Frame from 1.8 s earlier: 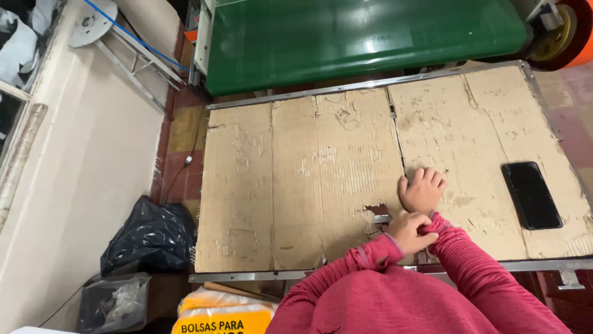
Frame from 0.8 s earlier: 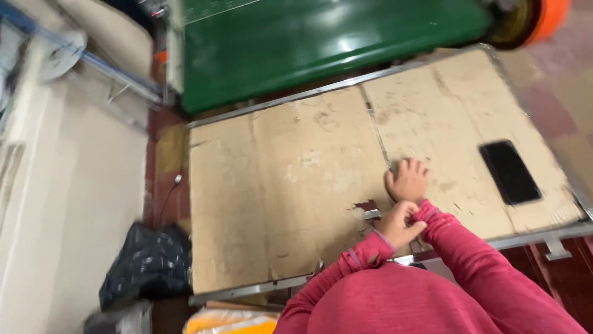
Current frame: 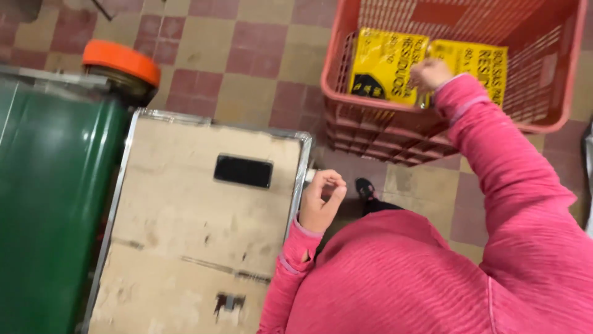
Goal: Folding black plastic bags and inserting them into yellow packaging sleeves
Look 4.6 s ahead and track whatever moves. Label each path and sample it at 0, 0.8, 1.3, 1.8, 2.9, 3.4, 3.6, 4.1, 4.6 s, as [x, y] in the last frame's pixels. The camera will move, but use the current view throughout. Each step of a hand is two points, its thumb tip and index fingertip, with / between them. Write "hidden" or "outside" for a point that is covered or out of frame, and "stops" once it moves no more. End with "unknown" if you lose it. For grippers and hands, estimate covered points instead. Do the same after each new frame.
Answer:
filled yellow pack of trash bags: [388, 66] [375, 86] [392, 61] [469, 87] [460, 79] [458, 91] [459, 89] [457, 85] [451, 85]
left hand: [341, 186]/[339, 179] [355, 97]/[334, 102] [366, 57]/[346, 88] [439, 117]/[424, 111] [426, 104]/[442, 77] [462, 150]/[456, 145] [474, 143]/[455, 139] [454, 134]/[443, 131] [364, 163]/[361, 158]
right hand: [411, 70]/[410, 76] [380, 96]/[388, 104] [390, 78]/[396, 71] [497, 118]/[504, 88] [435, 125]/[449, 89] [459, 100]/[455, 65] [454, 102]/[453, 66] [433, 124]/[412, 95] [418, 112]/[411, 91]

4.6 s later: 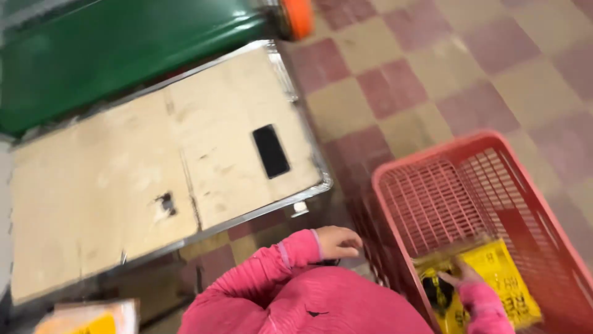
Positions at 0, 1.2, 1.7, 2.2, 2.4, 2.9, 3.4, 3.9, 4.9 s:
bundle of black plastic bags: hidden [81, 67] [10, 137] [31, 192] [90, 162] [105, 163] [95, 174] [119, 169] [124, 184]
left hand: [357, 254]/[360, 249] [71, 117]/[104, 112] outside/[16, 201] outside outside [60, 258]/[59, 270] [109, 238]/[104, 225] [116, 177]/[105, 163] [46, 181]/[33, 189]
right hand: [437, 273]/[452, 254] [202, 218]/[204, 221] [169, 163]/[168, 137] [179, 218]/[184, 217] [182, 124]/[187, 126] [205, 177]/[214, 180] [154, 232]/[145, 217] [145, 173]/[141, 154] [170, 134]/[161, 131]

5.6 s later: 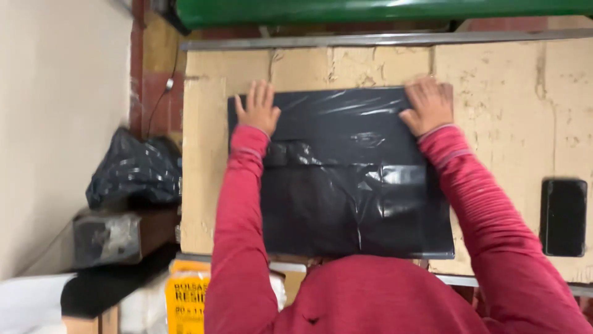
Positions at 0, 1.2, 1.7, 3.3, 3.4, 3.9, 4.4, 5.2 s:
bundle of black plastic bags: [345, 172] [351, 168] [351, 166] [396, 179] [394, 193] [384, 167] [376, 147] [395, 191]
yellow packaging sleeve: [190, 306] [190, 306] [190, 306] [190, 306] [190, 306] [190, 306] [210, 324] [251, 151]
left hand: [280, 110]/[273, 86] [326, 182]/[321, 160] [350, 163]/[345, 134] [365, 158]/[356, 149] [380, 173]/[375, 175] [266, 274]/[268, 270] [258, 302]/[263, 303] [286, 155]/[294, 148]
right hand: [397, 112]/[403, 82] [378, 195]/[380, 171] [352, 153]/[366, 126] [431, 195]/[454, 176] [433, 177]/[458, 134] unknown

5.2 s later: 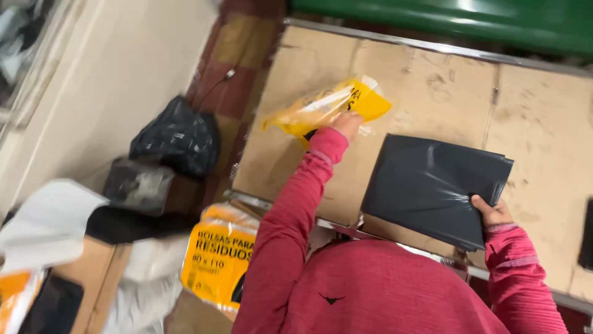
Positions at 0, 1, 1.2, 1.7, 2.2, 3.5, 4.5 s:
bundle of black plastic bags: [435, 190] [422, 203] [422, 187] [378, 180] [378, 190] hidden hidden
yellow packaging sleeve: [326, 109] [358, 94] [358, 94] [363, 87] [375, 113] [538, 208] outside
left hand: [351, 125]/[358, 123] [373, 145]/[374, 141] [358, 155]/[366, 141] [329, 156]/[329, 146] [330, 174]/[340, 157] [407, 216]/[414, 222] [528, 276]/[531, 279]
right hand: [474, 194]/[474, 189] [457, 209]/[459, 208] [453, 195]/[457, 194] [417, 182]/[418, 186] [416, 155]/[419, 162] [536, 220]/[513, 197] outside

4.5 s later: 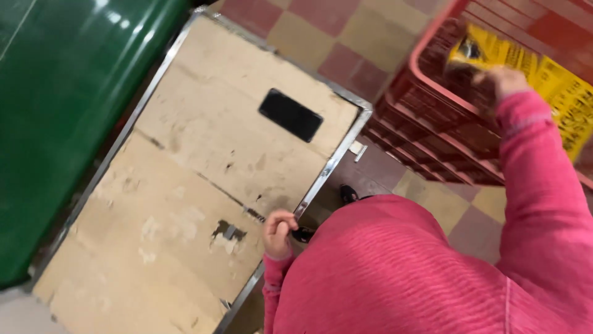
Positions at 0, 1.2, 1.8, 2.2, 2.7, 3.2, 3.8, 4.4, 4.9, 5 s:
left hand: [285, 222]/[290, 218] [242, 277]/[239, 271] [172, 285]/[174, 287] [168, 294]/[170, 293] [166, 294]/[170, 293] [148, 232]/[150, 230] [88, 198]/[104, 196] [90, 284]/[106, 278] outside outside
right hand: [491, 72]/[485, 78] [231, 202]/[228, 187] [230, 202]/[228, 183] [228, 203]/[229, 182] [228, 201]/[229, 181] [239, 202]/[236, 181] [241, 202]/[237, 183] [208, 180]/[192, 158] [248, 225]/[243, 219] [232, 204]/[240, 196]

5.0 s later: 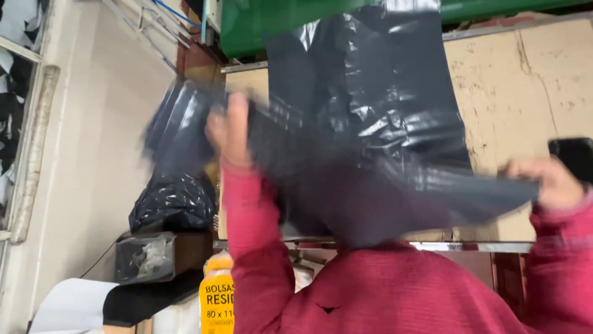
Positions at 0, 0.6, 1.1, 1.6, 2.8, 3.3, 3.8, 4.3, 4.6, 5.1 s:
bundle of black plastic bags: [357, 144] [371, 116] [372, 107] [381, 84] [364, 118] [364, 119] [365, 119] [362, 125] [364, 130] [373, 125]
left hand: [258, 87]/[270, 100] [289, 212]/[284, 222] [282, 225]/[278, 233] [379, 129]/[369, 103] [266, 102]/[278, 108] [334, 108]/[325, 88] [280, 86]/[278, 83] [284, 172]/[289, 171] [338, 177]/[329, 159] [336, 148]/[323, 125]
right hand: [509, 177]/[512, 178] [470, 177]/[476, 180] [464, 199]/[473, 203] [394, 119]/[390, 98] [457, 89]/[443, 93] [386, 104]/[387, 76] [460, 60]/[464, 55] [470, 156]/[471, 151] [417, 173]/[418, 154] [405, 135]/[420, 109]

